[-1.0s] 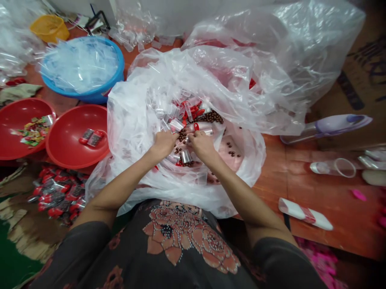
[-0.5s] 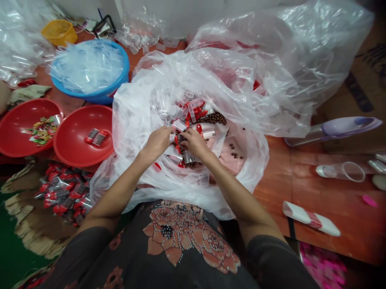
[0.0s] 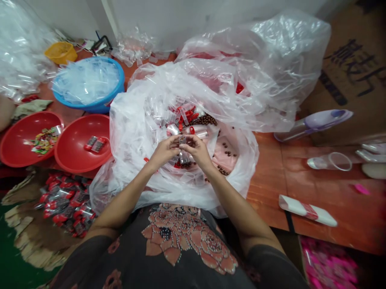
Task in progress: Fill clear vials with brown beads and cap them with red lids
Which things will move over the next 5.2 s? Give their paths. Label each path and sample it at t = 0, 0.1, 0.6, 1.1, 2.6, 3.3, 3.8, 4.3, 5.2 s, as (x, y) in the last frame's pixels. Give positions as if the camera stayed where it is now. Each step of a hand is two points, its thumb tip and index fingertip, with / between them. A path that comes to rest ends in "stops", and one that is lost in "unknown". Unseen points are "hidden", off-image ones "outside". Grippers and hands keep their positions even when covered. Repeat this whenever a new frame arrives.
clear vial of brown beads: (182, 142) (182, 142) (184, 146) (183, 152) (184, 160) (182, 173) (183, 174) (144, 155) (88, 155)
red lid: hidden hidden hidden hidden (183, 152) (184, 160) (185, 163) (141, 145) (93, 158)
left hand: (181, 151)/(184, 136) (184, 151)/(187, 137) (186, 152)/(186, 140) (187, 156)/(189, 146) (192, 169)/(194, 161) (181, 153)/(196, 165) (185, 157)/(190, 169) (135, 142)/(143, 141) (187, 160)/(190, 155)
right hand: (180, 145)/(182, 138) (183, 145)/(184, 139) (196, 143)/(192, 143) (193, 144)/(191, 139) (194, 161)/(189, 155) (181, 184)/(185, 167) (180, 182)/(184, 160) (185, 171)/(182, 159) (200, 159)/(196, 160)

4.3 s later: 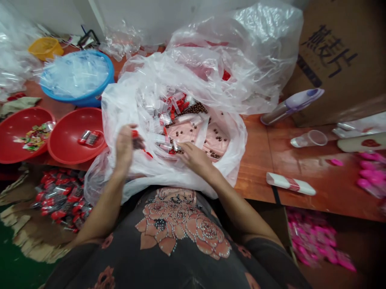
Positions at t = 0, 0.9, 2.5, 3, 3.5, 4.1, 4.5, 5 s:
clear vial of brown beads: (138, 143) (84, 147) stops
red lid: (134, 133) (89, 150) stops
clear vial of brown beads: hidden hidden hidden (176, 135) (195, 132) (187, 135) (166, 127) (158, 128)
left hand: (128, 125)/(136, 127) (180, 147)/(183, 142) (166, 159)/(167, 159) (162, 155)/(162, 149) (179, 152)/(182, 145) (185, 139)/(183, 131) (170, 131)/(168, 124) (164, 132)/(163, 123)
right hand: (178, 155)/(175, 145) (193, 146)/(189, 147) unknown

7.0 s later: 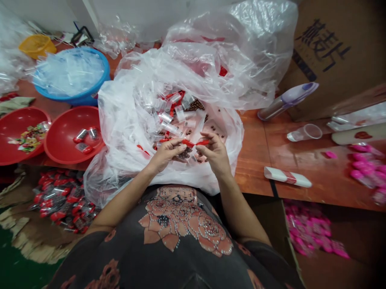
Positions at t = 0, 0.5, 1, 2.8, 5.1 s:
large white plastic bag: (165, 127) (165, 127) (165, 127) (173, 136) (161, 117)
clear vial of brown beads: (183, 149) (181, 152) (177, 157) hidden hidden
red lid: (191, 144) (186, 144) (178, 148) hidden hidden
left hand: (188, 147)/(192, 141) (180, 134)/(189, 147) (177, 136)/(181, 152) (138, 69)/(136, 72) (174, 140)/(176, 129)
right hand: (195, 145)/(196, 131) (177, 160)/(183, 136) (172, 163)/(175, 144) unknown

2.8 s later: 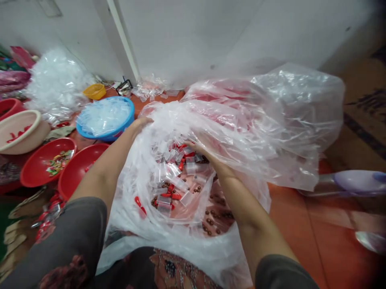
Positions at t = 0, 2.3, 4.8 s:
large white plastic bag: (178, 189) (167, 170) hidden
left hand: (157, 118)/(155, 119) (176, 199)/(181, 185) unknown

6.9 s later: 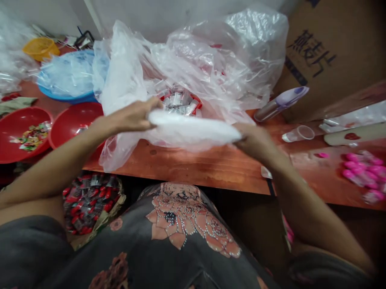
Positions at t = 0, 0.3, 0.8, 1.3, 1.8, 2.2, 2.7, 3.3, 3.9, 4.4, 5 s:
large white plastic bag: (166, 108) (174, 92) (160, 128) (163, 124) stops
empty clear vial: hidden hidden hidden hidden hidden hidden hidden (186, 147) (196, 128) (195, 126) hidden
left hand: (153, 123)/(158, 113) (145, 47)/(147, 50) (157, 174)/(159, 172) unknown
right hand: (228, 137)/(223, 137) (260, 70)/(250, 70) (219, 175)/(217, 178) (190, 157)/(183, 150) (197, 148)/(190, 144) (196, 126)/(193, 119) (183, 134)/(180, 128) (187, 151)/(183, 141) (195, 135)/(193, 130) (180, 139)/(177, 130) (188, 127)/(183, 126)

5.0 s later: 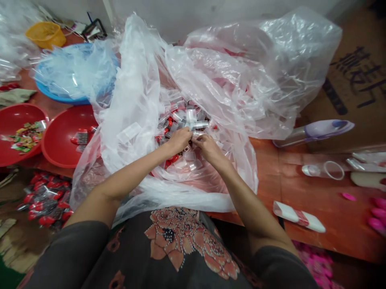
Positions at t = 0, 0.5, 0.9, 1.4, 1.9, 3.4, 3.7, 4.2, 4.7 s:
clear vial of brown beads: hidden (177, 131) (162, 138) (168, 146) (172, 144) (175, 159) (176, 158) (180, 163) (183, 167)
left hand: (187, 138)/(189, 139) (182, 138)/(183, 132) (170, 141)/(166, 134) (178, 150)/(171, 142) (177, 151)/(172, 141) (187, 165)/(187, 157) (187, 164)/(185, 157) (190, 167)/(187, 158) (187, 164)/(185, 148)
right hand: (197, 144)/(191, 142) (190, 143)/(186, 142) (175, 153)/(167, 153) (181, 152)/(183, 141) (194, 142)/(191, 139) (192, 159)/(188, 153) (186, 166)/(191, 148) (192, 165)/(192, 154) (183, 178)/(194, 152)

